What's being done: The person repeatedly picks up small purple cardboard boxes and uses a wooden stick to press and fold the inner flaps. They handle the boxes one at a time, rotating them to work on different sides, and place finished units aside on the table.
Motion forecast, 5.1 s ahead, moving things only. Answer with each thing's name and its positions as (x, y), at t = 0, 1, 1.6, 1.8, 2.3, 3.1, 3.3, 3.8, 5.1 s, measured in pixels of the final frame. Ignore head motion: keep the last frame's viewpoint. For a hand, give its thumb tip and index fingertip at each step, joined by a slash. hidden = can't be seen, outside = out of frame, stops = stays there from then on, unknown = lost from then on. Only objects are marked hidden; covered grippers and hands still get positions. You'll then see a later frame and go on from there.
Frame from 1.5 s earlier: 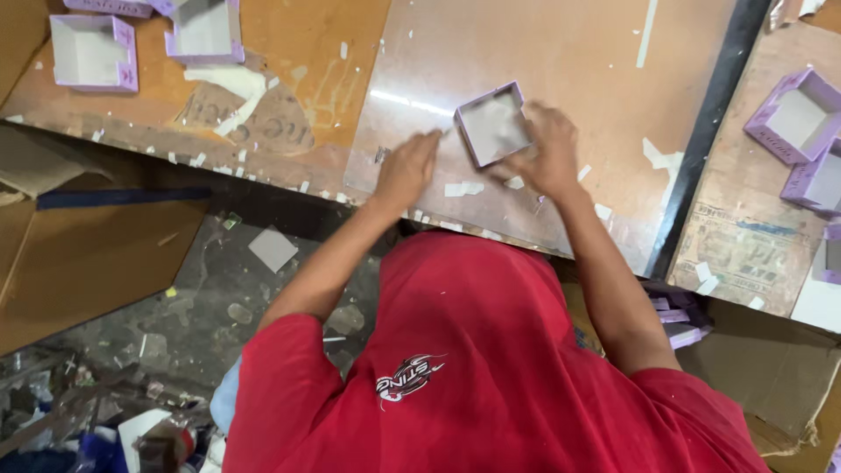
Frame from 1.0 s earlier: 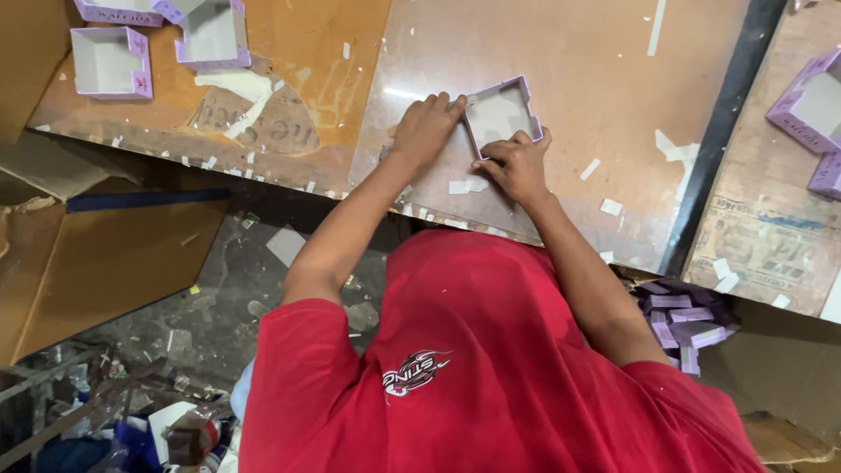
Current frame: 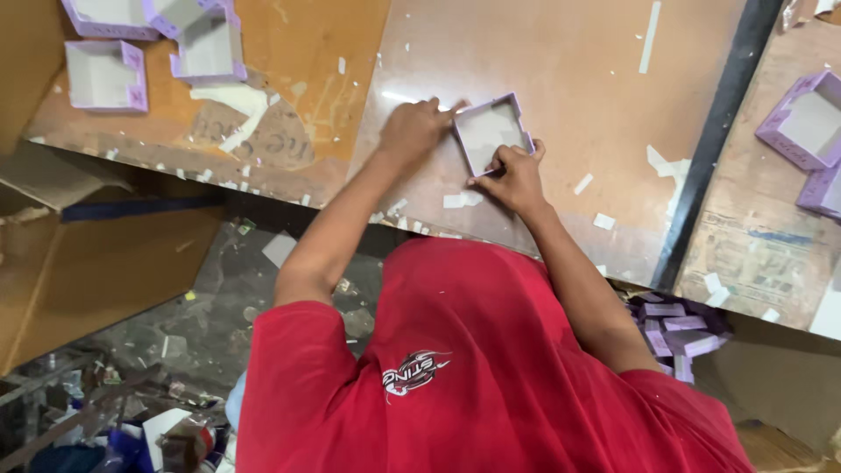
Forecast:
wooden stick: (455, 110) (473, 132) (493, 107) (436, 77) (402, 151) (408, 108) (413, 111) (420, 118) (453, 112)
small purple cardboard box: (494, 134) (500, 139) (502, 140) (506, 133) (661, 287) (699, 335) hidden hidden hidden
small purple cardboard box: hidden hidden hidden hidden hidden hidden outside outside (451, 82)
left hand: (441, 120)/(466, 99) (468, 143)/(477, 109) (487, 144)/(500, 98) (441, 95)/(439, 62) (405, 149)/(410, 136) (417, 116)/(411, 110) (414, 122)/(406, 115) (425, 133)/(413, 116) (444, 124)/(451, 99)
right hand: (468, 182)/(497, 171) (519, 164)/(505, 164) (513, 163)/(503, 167) (515, 166)/(513, 160) (642, 315)/(647, 315) (628, 318)/(626, 330) (567, 186)/(574, 186) outside (483, 90)/(453, 44)

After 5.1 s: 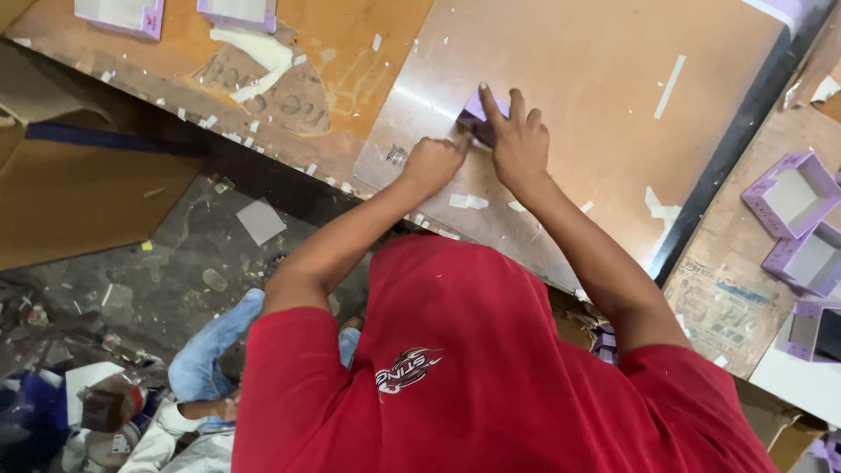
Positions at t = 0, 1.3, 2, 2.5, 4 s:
wooden stick: (464, 141) (470, 129) (486, 132) (485, 173) (478, 105)
small purple cardboard box: (482, 118) (507, 140) (521, 141) (517, 140) (509, 143)
left hand: (453, 150)/(465, 127) (449, 141)/(472, 122) (464, 141)/(493, 129) (464, 183)/(484, 164) (459, 114)/(480, 94)
right hand: (505, 131)/(489, 82) (493, 179)/(519, 140) (482, 177)/(499, 177) stops

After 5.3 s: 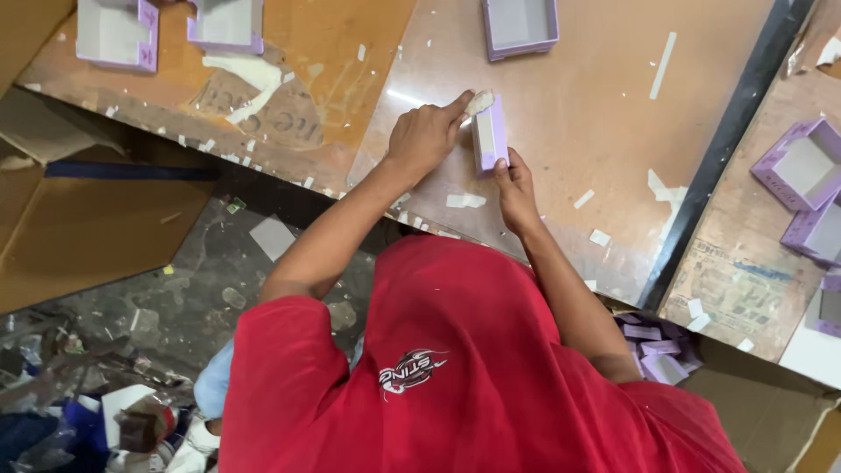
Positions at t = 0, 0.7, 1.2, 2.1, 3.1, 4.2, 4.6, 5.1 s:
wooden stick: (474, 106) (506, 159) (455, 84) (498, 135) (478, 145) (494, 183) (469, 144) (498, 168)
small purple cardboard box: (490, 134) (491, 139) (501, 148) (680, 372) hidden hidden hidden hidden
small purple cardboard box: (520, 25) (520, 25) (520, 25) (529, 106) (513, 148) (511, 143) (508, 145) (517, 141)
left hand: (459, 120)/(472, 93) (485, 171)/(506, 145) (463, 112)/(456, 83) (477, 131)/(485, 120) (456, 160)/(464, 141) (467, 198)/(484, 177) (451, 162)/(466, 135) (472, 187)/(492, 170)
right hand: (501, 160)/(490, 151) (505, 165)/(494, 160) (518, 174)/(508, 168) (593, 260)/(608, 242) (517, 146)/(499, 108) (520, 138)/(500, 107) (517, 137)/(495, 107) (543, 134)/(537, 99)

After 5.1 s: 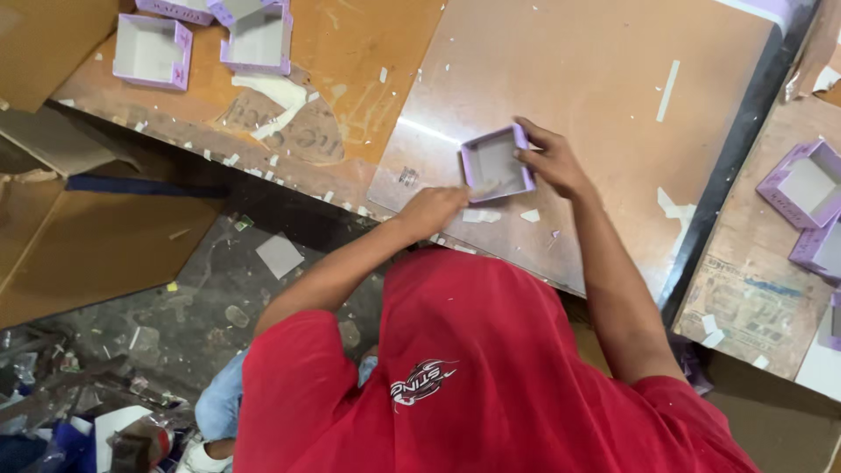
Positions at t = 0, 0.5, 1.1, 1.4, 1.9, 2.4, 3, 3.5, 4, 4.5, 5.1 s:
wooden stick: (480, 189) (466, 140) (462, 195) (457, 209) (463, 153) (454, 110) (499, 137) (500, 134) (442, 113) (433, 116) (427, 117)
small purple cardboard box: (497, 163) (492, 165) (491, 166) (490, 166) (492, 167) (484, 160) (504, 157) (496, 167) (497, 172) (690, 396) hidden
left hand: (455, 206)/(474, 191) (441, 150)/(457, 135) (439, 201)/(457, 187) (435, 216)/(451, 199) (450, 160)/(460, 147) (448, 119)/(449, 100) (487, 175)/(502, 132) (480, 148)/(493, 126) (451, 118)/(444, 116) (426, 132)/(422, 110) (421, 130)/(414, 113)
right hand: (521, 157)/(515, 125) (471, 210)/(484, 194) (473, 205)/(484, 196) (474, 204)/(481, 196) (473, 206)/(483, 198) (458, 208)/(465, 192) (513, 185)/(497, 183) (502, 192)/(487, 187) (508, 201)/(497, 197) (676, 385)/(697, 381) (529, 59)/(545, 8)

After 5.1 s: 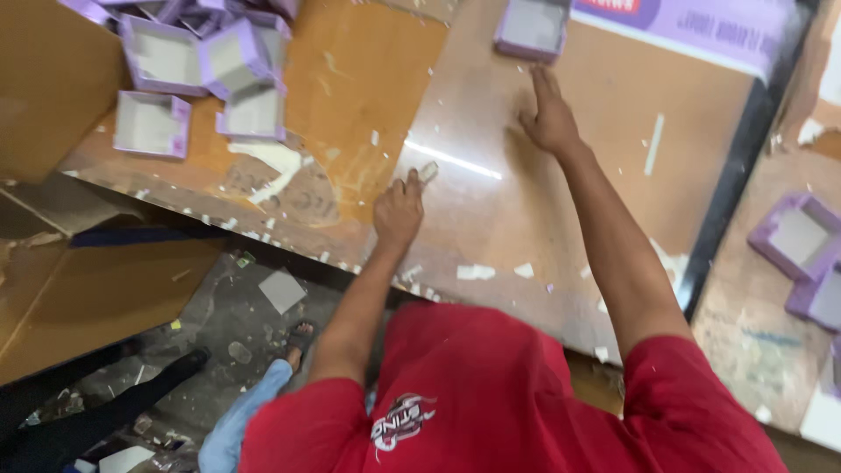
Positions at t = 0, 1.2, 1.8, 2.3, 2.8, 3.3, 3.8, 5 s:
wooden stick: (424, 175) (465, 218) (468, 220) (485, 241) (479, 204) (471, 192) (475, 216) (473, 195)
small purple cardboard box: (532, 26) (483, 242) (483, 245) (495, 236) (493, 189) (497, 186) (495, 190) (512, 203)
left hand: (419, 188)/(412, 172) (465, 234)/(470, 243) (472, 239)/(472, 241) (471, 254)/(472, 244) (472, 220)/(481, 205) (457, 207)/(469, 187) (461, 225)/(477, 207) (457, 208)/(468, 184)
right hand: (523, 116)/(536, 69) (499, 206)/(492, 213) (507, 211)/(496, 219) (513, 224)/(513, 225) (501, 224)/(516, 190) (502, 219)/(519, 190) (500, 222)/(515, 195) (507, 255)/(522, 226)

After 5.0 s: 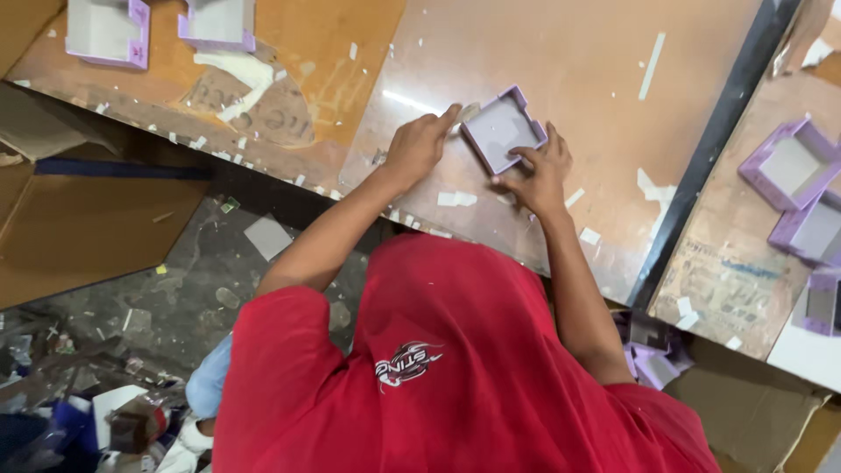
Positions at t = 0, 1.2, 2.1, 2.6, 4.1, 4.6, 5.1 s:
wooden stick: (463, 117) (467, 103) (456, 107) (505, 174) (471, 128) (434, 111) (467, 161)
small purple cardboard box: (503, 130) (506, 128) (507, 129) (478, 144) (466, 168) (463, 168) (487, 128)
left hand: (445, 131)/(458, 105) (446, 117)/(459, 93) (444, 118)/(450, 88) (483, 182)/(505, 152) (444, 153)/(464, 122) (436, 111)/(432, 96) (447, 155)/(448, 152)
right hand: (496, 186)/(512, 155) (485, 175)/(516, 162) (485, 166)/(493, 165) (496, 176)/(485, 176) (478, 182)/(484, 189) (486, 181)/(484, 185) (494, 166)/(503, 165)

